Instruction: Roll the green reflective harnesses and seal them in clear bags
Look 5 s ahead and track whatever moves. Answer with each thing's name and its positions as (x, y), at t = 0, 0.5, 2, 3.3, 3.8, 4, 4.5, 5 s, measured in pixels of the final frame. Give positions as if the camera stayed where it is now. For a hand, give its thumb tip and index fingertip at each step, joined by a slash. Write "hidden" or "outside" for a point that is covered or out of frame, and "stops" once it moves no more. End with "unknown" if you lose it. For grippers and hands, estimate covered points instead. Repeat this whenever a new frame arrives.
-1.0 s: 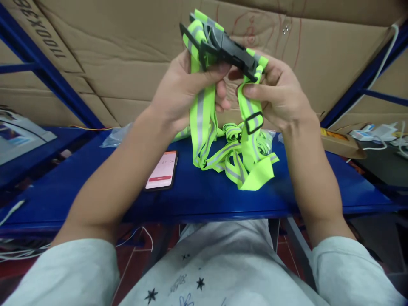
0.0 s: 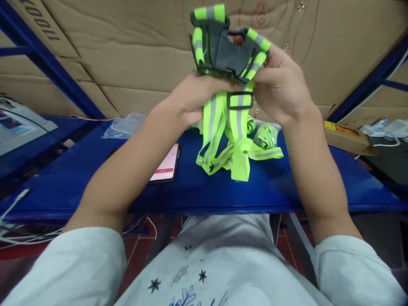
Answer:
green reflective harness: (229, 89) (220, 94) (230, 110) (223, 112) (230, 99) (232, 95) (224, 106) (225, 105)
left hand: (244, 90)/(245, 78) (232, 96)/(232, 87) (201, 50)/(235, 76) (227, 93)/(233, 86) (233, 98)/(243, 89) (218, 63)/(246, 90) (222, 95)/(223, 63) unknown
right hand: (243, 82)/(239, 36) (222, 74)/(231, 67) (237, 87)/(227, 83) (226, 100)/(224, 76) (222, 85)/(227, 75) (226, 81)/(230, 61) (233, 108)/(225, 68) (214, 96)/(217, 87)

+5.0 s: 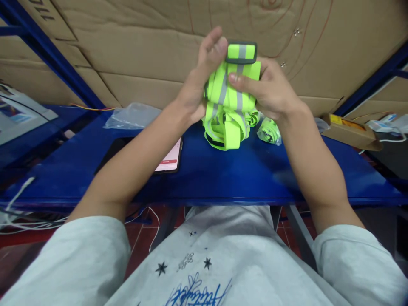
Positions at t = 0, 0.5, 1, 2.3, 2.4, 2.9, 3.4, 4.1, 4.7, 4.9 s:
green reflective harness: (233, 92) (232, 79) (225, 106) (230, 99) (232, 97) (248, 74) (227, 79) (227, 84) (234, 80) (236, 78)
right hand: (222, 80)/(225, 72) (232, 75)/(223, 49) (242, 117)/(221, 76) (234, 98)/(233, 89) (234, 98)/(235, 89) (247, 70)/(249, 60) (238, 83)/(217, 70) (226, 91)/(230, 62) (227, 82)/(231, 55) (227, 78)/(231, 56)

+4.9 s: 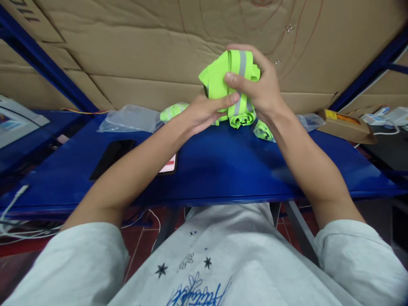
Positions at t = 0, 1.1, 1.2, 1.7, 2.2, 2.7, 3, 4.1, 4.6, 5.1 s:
green reflective harness: (229, 78) (202, 98) (202, 100) (215, 121) (216, 120) (215, 119) (215, 115) (222, 113) (228, 118) (230, 120)
clear plastic zip bag: (310, 122) (271, 86) (263, 93) (258, 97) (238, 98) (234, 100) (235, 103) (237, 99) (227, 94) (210, 88)
left hand: (238, 99)/(236, 82) (213, 107)/(219, 98) (213, 109)/(220, 97) (219, 131)/(226, 121) (222, 126)/(224, 116) (221, 124)/(222, 105) (222, 120)/(218, 101) (230, 115)/(222, 100) (233, 123)/(219, 114) unknown
right hand: (220, 78)/(223, 56) (291, 85)/(296, 83) (282, 93)/(288, 93) (275, 99)/(279, 104) (244, 110)/(244, 105) (240, 125)/(236, 125) (242, 128)/(240, 129) (236, 116)/(230, 120) (239, 108)/(236, 114) (239, 101)/(232, 110)

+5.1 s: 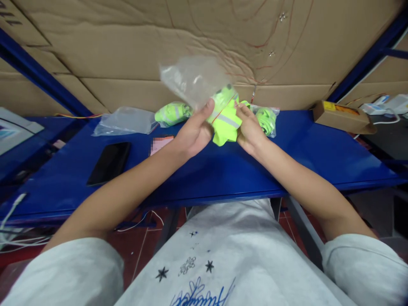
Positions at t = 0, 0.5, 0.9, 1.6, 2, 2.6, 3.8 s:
green reflective harness: (225, 116) (226, 123) (228, 122) (219, 116) (217, 120) (213, 125) (223, 108)
clear plastic zip bag: (199, 83) (190, 87) (199, 98) (186, 97) (191, 102) (187, 97) (194, 106)
right hand: (233, 96)/(227, 106) (222, 107)/(229, 105) (224, 110)/(236, 103) (221, 117)/(228, 111) (217, 123)/(224, 118) (217, 123)/(221, 129) (227, 116)/(229, 102)

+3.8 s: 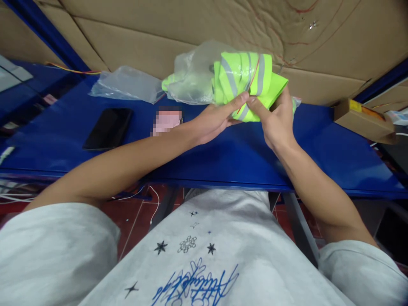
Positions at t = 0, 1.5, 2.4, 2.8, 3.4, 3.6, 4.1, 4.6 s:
green reflective harness: (247, 83) (231, 125) (211, 114) (238, 106) (241, 126) (246, 125) (248, 125) (242, 122)
clear plastic zip bag: (214, 75) (217, 100) (209, 113) (238, 106) (244, 118) (248, 117) (249, 118) (243, 115)
left hand: (255, 93)/(253, 97) (233, 135)/(238, 122) (248, 133)/(251, 126) (258, 118)/(259, 98) (256, 100)/(263, 86) (249, 101)/(261, 90) (241, 107)/(244, 94) (230, 99)/(233, 78)
right hand: (251, 94)/(253, 78) (240, 129)/(225, 118) (230, 149)/(230, 140) (241, 131)/(237, 108) (270, 106)/(272, 91) (273, 96)/(272, 89) (278, 92)/(277, 100) (271, 89)/(273, 97)

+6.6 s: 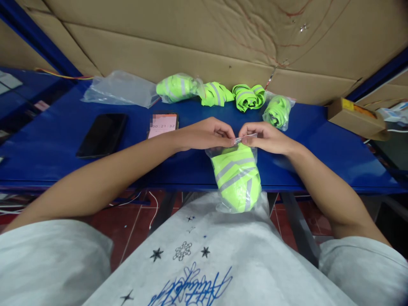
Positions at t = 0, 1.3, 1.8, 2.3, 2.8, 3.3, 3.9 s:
green reflective harness: (237, 178) (240, 168) (244, 159) (241, 165) (240, 173) (237, 175) (233, 160)
clear plastic zip bag: (236, 174) (239, 165) (243, 155) (240, 162) (239, 170) (237, 173) (232, 156)
left hand: (238, 146)/(235, 147) (229, 140)/(227, 142) (237, 133)/(218, 138) (239, 135)/(216, 139) (241, 141)/(217, 145) (244, 144)/(226, 145) (225, 129)/(215, 132)
right hand: (239, 144)/(242, 143) (241, 139)/(245, 138) (241, 130)/(245, 131) (238, 137)/(244, 137) (233, 142)/(240, 143) (232, 146)/(243, 144) (242, 127)/(251, 130)

